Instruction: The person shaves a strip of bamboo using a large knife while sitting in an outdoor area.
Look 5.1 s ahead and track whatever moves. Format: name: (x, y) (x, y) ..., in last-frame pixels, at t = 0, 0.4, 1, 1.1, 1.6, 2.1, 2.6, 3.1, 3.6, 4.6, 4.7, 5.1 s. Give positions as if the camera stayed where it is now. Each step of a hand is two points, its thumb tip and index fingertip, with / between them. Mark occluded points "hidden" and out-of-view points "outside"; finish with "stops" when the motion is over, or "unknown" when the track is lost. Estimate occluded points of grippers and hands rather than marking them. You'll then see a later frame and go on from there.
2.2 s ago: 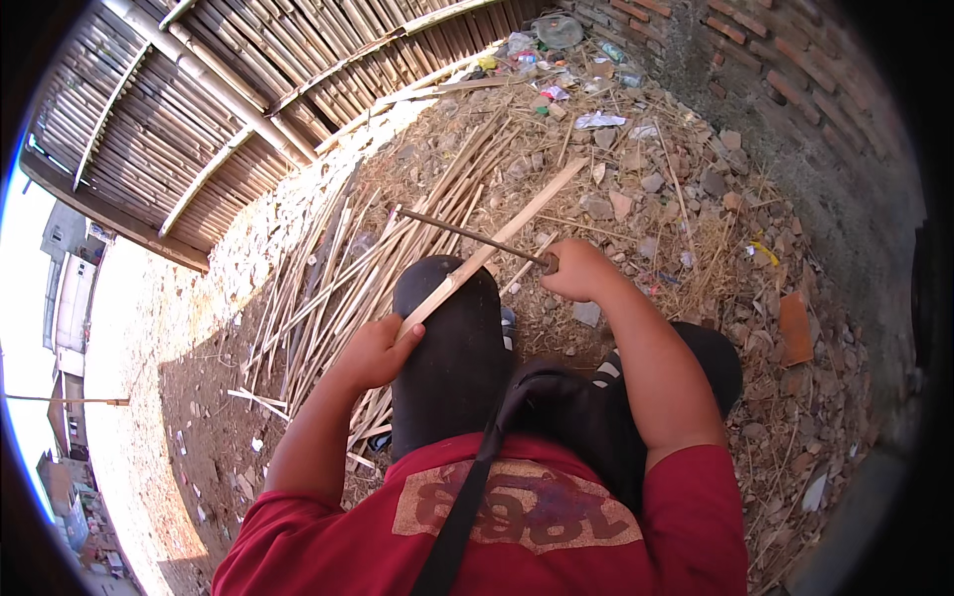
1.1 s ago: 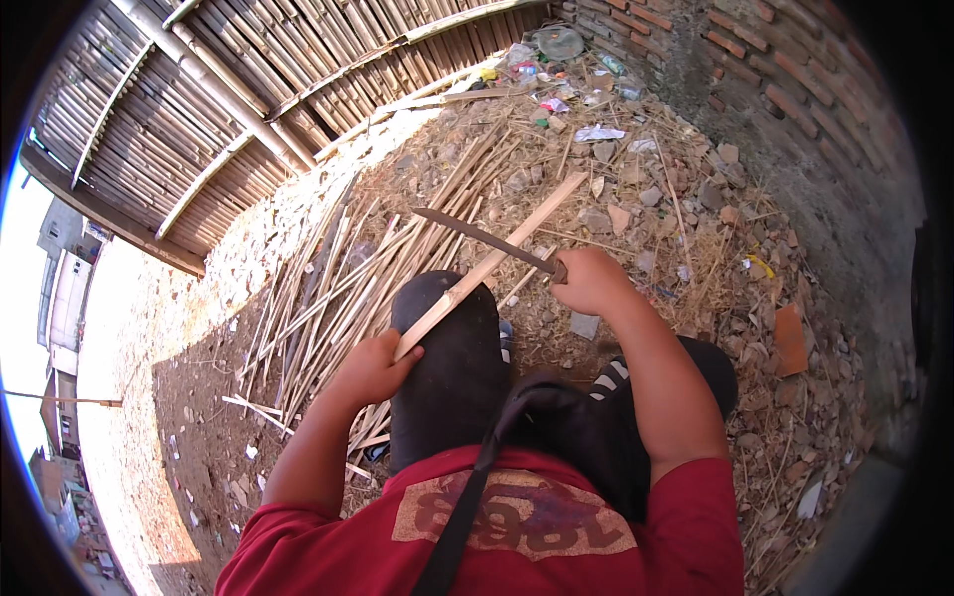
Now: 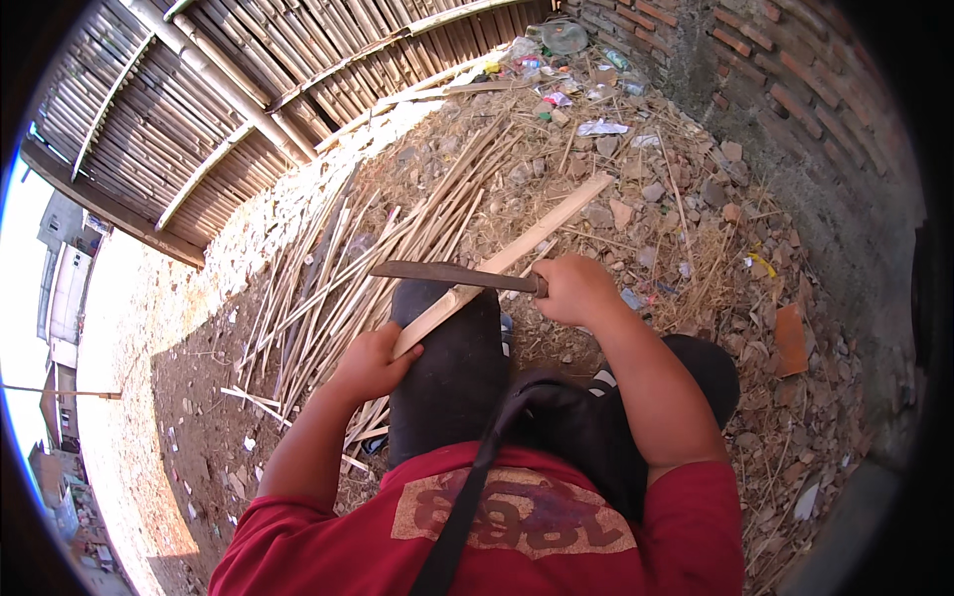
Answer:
large knife: (465, 276) (501, 235) (491, 261) (537, 212) (494, 245) (545, 205) (491, 246) (480, 264) (512, 240) (528, 219) (530, 219) (521, 240)
left hand: (418, 345)/(395, 344) (426, 343)/(401, 340) (422, 351)/(399, 348) (423, 342)/(403, 340) (420, 349)/(394, 346) (419, 348)/(395, 346) (401, 338)/(406, 367) (401, 336)/(392, 372) (415, 332)/(402, 354) (415, 332)/(408, 356) (414, 328)/(406, 351) (415, 337)/(395, 357)
right hand: (546, 294)/(549, 284) (561, 294)/(564, 288) (561, 295)/(565, 284) (579, 274)/(583, 270) (568, 286)/(572, 276) (584, 269)/(589, 260) (549, 297)/(567, 279) (559, 293)/(564, 278) (573, 290)/(577, 274) (582, 279)/(589, 271) (585, 275)/(592, 265) (586, 291)/(592, 278)

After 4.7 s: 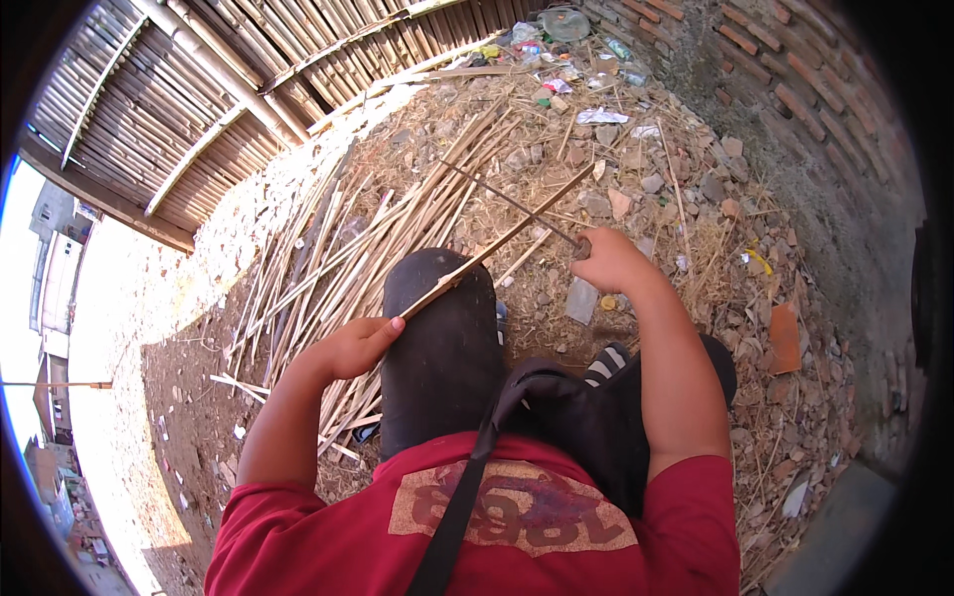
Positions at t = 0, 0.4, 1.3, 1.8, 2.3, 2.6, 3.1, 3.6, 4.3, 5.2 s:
split bamboo strip: (470, 264) (474, 271) (470, 264) (467, 265) (467, 274) (468, 269) (470, 276) (469, 277) (473, 279) (464, 285)
large knife: (519, 206) (509, 228) (510, 217) (492, 230) (476, 256) (516, 209) (471, 258) (477, 265) (569, 189) (508, 204)
left hand: (401, 320)/(393, 344) (402, 330)/(382, 350) (404, 331)/(385, 350) (406, 333)/(384, 348) (409, 342)/(381, 351) (410, 336)/(381, 347) (411, 341)/(380, 349) (414, 346)/(380, 345) (417, 346)/(381, 344) (395, 346)/(363, 345)
right hand: (575, 263)/(582, 253) (577, 279)/(582, 266) (574, 277)/(576, 265) (563, 283)/(568, 276) (564, 282)/(563, 264) (567, 269)/(572, 254) (558, 288)/(562, 271) (565, 282)/(565, 270) (609, 248)/(613, 239) (574, 264)/(585, 246)

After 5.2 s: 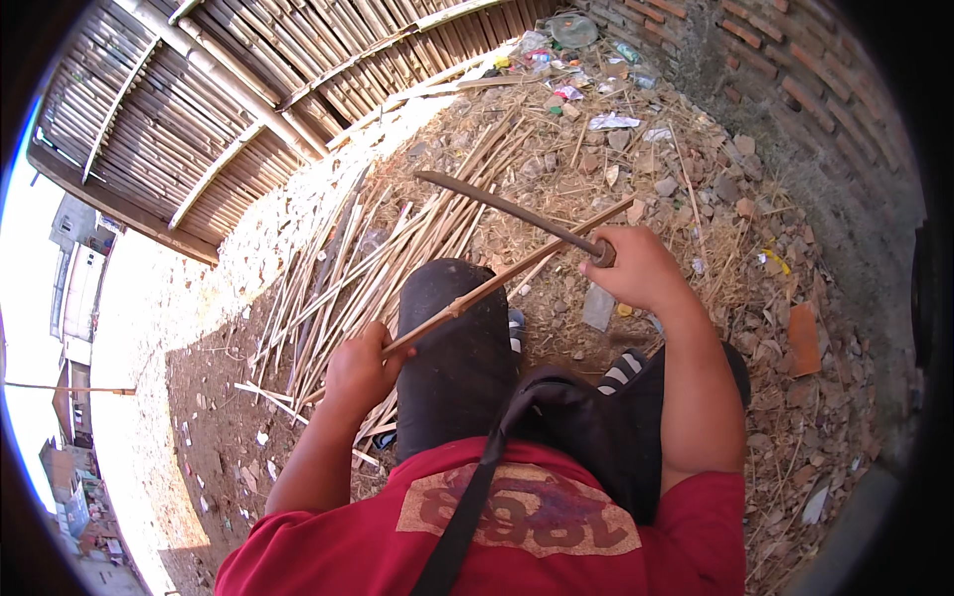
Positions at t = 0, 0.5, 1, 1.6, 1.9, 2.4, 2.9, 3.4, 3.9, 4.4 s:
large knife: (520, 213) (487, 254) (450, 291) (499, 229) (524, 217) (485, 254) (532, 210) (579, 199) (610, 190) (561, 181)
left hand: (413, 351)/(382, 351) (415, 362)/(394, 363) (418, 362)/(397, 365) (414, 360)/(395, 360) (416, 357)/(400, 354) (414, 360)/(396, 357) (415, 363)/(396, 359) (412, 358)/(390, 356) (410, 358)/(391, 357) (417, 364)/(394, 367)
right hand: (585, 270)/(597, 253) (555, 295)/(561, 283) (537, 297)/(542, 289) (564, 276)/(569, 270) (579, 270)/(584, 264) (566, 287)/(567, 272) (584, 279)/(587, 273) (620, 253)/(623, 247) (629, 248)/(633, 240) (604, 251)/(621, 238)

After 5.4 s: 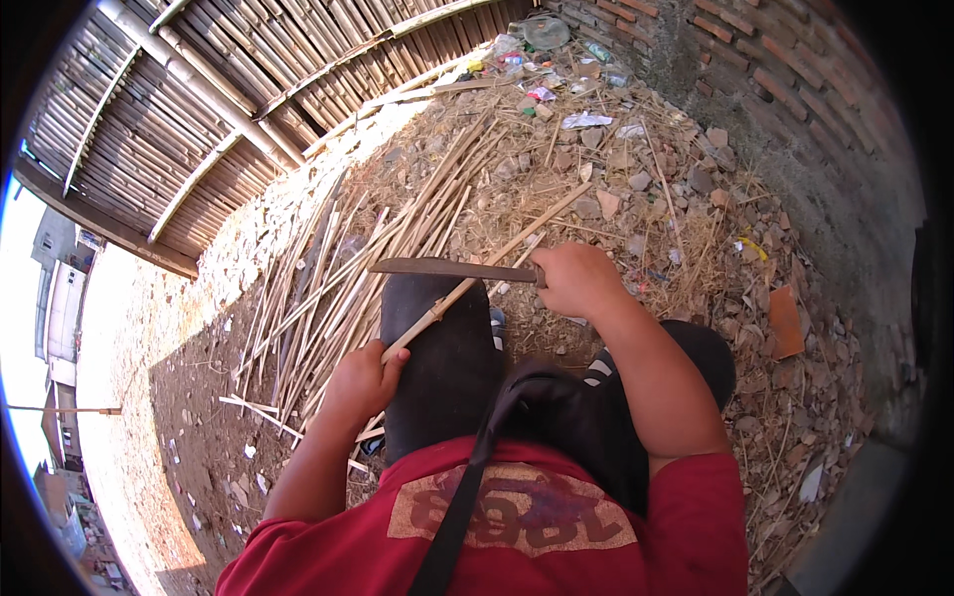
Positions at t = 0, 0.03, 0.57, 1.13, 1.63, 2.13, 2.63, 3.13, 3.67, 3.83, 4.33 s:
split bamboo strip: (462, 288) (464, 287) (459, 278) (457, 267) (456, 273) (464, 265) (457, 267) (454, 268) (454, 267) (455, 271) (457, 284)
large knife: (462, 270) (470, 257) (489, 223) (528, 197) (497, 212) (522, 197) (514, 198) (490, 227) (545, 165) (464, 237) (447, 268)
left hand: (402, 349)/(382, 365) (403, 350)/(382, 364) (399, 338)/(381, 355) (395, 333)/(381, 353) (391, 336)/(374, 353) (398, 336)/(379, 348) (387, 328)/(372, 347) (389, 335)/(376, 354) (383, 333)/(383, 370) (387, 339)/(382, 365) (392, 331)/(393, 373)
right hand: (554, 283)/(555, 271) (553, 284)/(554, 272) (560, 272)/(560, 263) (576, 252)/(580, 250) (566, 262)/(569, 253) (577, 250)/(578, 245) (576, 251)/(583, 244) (574, 259)/(575, 240) (588, 235)/(594, 220) (550, 263)/(553, 252) (532, 278)/(534, 264)

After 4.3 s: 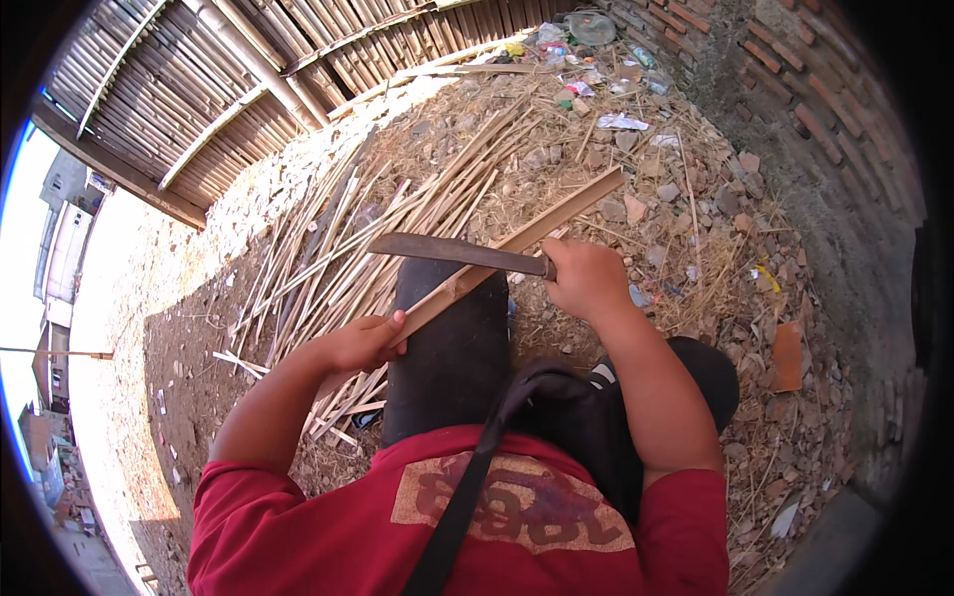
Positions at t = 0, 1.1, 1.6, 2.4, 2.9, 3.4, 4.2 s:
split bamboo strip: (475, 271) (477, 266) (482, 258) (479, 259) (475, 262) (459, 244) (464, 262)
large knife: (467, 253) (490, 227) (513, 226) (506, 224) (512, 237) (531, 198) (465, 254)
left hand: (404, 312)/(398, 355) (399, 313)/(394, 356) (403, 317)/(397, 355) (398, 305)/(394, 351) (402, 307)/(397, 351) (384, 304)/(386, 346) (399, 317)/(380, 335)
right hand: (552, 275)/(557, 261) (577, 267)/(572, 248) (592, 257)/(594, 242) (583, 262)/(584, 247) (583, 269)/(589, 258) (583, 252)/(599, 242) (545, 288)/(554, 273)

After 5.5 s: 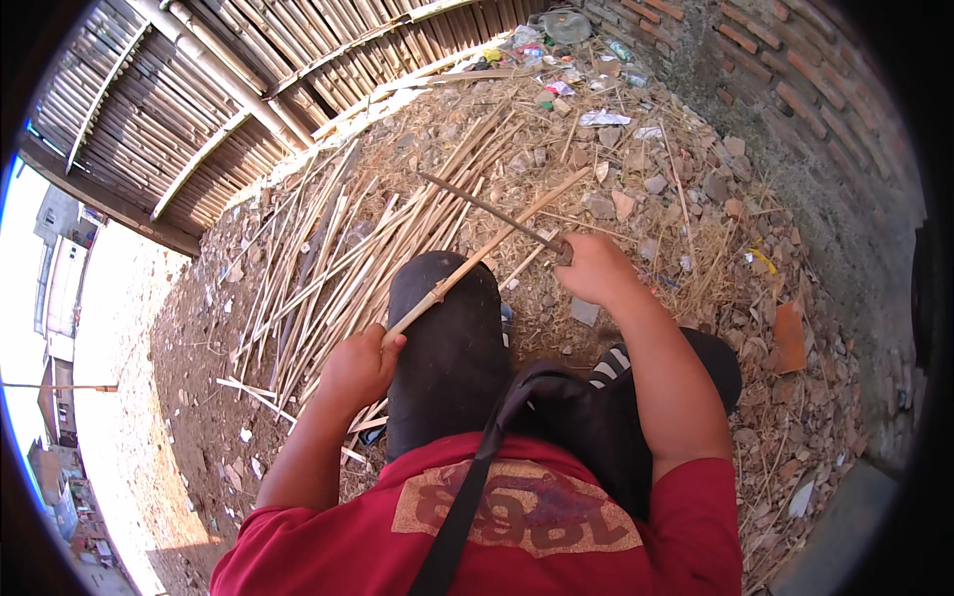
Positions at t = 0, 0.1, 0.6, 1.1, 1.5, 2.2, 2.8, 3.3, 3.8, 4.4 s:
large knife: (502, 218) (463, 255) (477, 234) (451, 256) (477, 238) (532, 192) (594, 162) (495, 225) (535, 192) (493, 234)
right hand: (563, 270)/(568, 257) (547, 286)/(547, 271) (545, 277)/(551, 269) (536, 284)/(544, 273) (559, 263)/(563, 251) (582, 248)/(584, 241) (617, 228)/(626, 216) (581, 253)/(583, 242) (586, 251)/(588, 243) (581, 261)/(583, 246)

